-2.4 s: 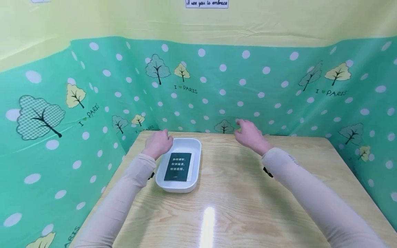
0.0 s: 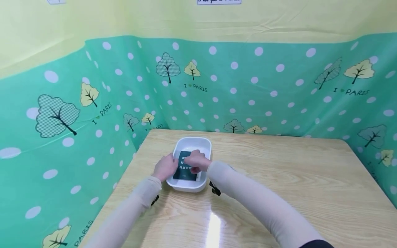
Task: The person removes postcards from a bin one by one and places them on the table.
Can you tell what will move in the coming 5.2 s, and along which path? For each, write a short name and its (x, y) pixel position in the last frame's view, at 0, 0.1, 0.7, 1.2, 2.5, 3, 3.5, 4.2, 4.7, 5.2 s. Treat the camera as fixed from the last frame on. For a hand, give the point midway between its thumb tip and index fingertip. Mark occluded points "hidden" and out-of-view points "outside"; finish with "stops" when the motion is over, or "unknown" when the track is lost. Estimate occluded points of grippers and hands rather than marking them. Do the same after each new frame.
dark green postcard with three lines of large white text: (185, 166) (185, 166) (186, 165) (186, 164) (186, 160) (188, 159) (192, 156) (200, 152) (208, 149) (215, 148)
right hand: (187, 160) (187, 161) (187, 160) (189, 156) (189, 155) (193, 153) (198, 149) (206, 147) (216, 144) (223, 143)

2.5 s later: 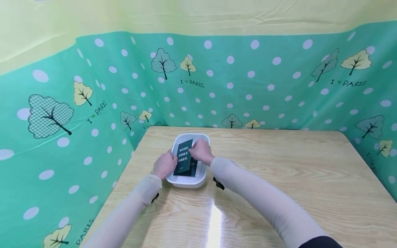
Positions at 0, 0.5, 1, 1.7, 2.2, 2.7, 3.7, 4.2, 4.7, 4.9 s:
dark green postcard with three lines of large white text: (184, 156) (187, 156) (190, 152) (198, 148) (207, 145) (213, 144) (226, 149) (226, 152) stops
right hand: (187, 152) (191, 150) (196, 146) (204, 143) (213, 140) (221, 139) (235, 145) (234, 147) stops

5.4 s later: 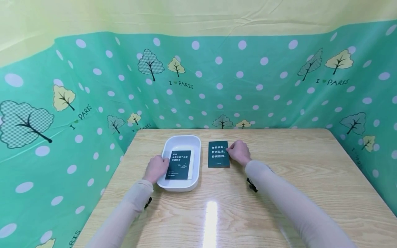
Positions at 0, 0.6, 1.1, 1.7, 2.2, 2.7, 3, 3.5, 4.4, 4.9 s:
right hand: (226, 151) (224, 153) (221, 166) (221, 165) (221, 165) (222, 164) (222, 161) (218, 151) (206, 140) (190, 137)

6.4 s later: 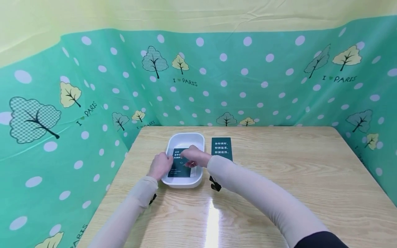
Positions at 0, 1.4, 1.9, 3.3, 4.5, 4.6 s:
dark green postcard with small text and a drawing: (179, 163) (178, 163) (177, 163) (181, 160) (193, 151) (194, 150)
right hand: (180, 156) (183, 155) (179, 159) (184, 159) (198, 151) (200, 150)

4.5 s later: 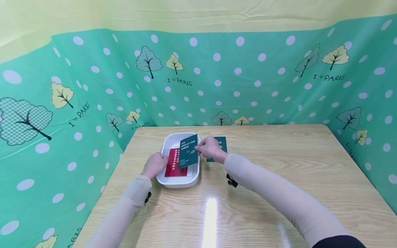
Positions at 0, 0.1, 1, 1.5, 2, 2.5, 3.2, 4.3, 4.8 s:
dark green postcard with small text and a drawing: (189, 151) (190, 149) (206, 141) (214, 140) (221, 143) (225, 145) (229, 146) stops
right hand: (193, 150) (195, 149) (213, 140) (221, 139) (228, 142) (233, 144) (236, 145) (238, 148) (238, 149)

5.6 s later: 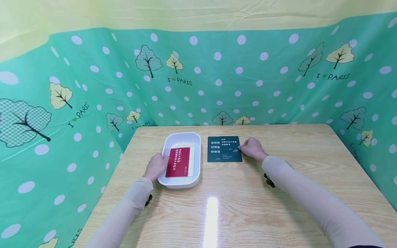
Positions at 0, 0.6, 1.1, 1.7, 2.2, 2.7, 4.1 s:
right hand: (239, 150) (240, 150) (243, 148) (238, 138) (233, 127) (221, 125) (182, 152)

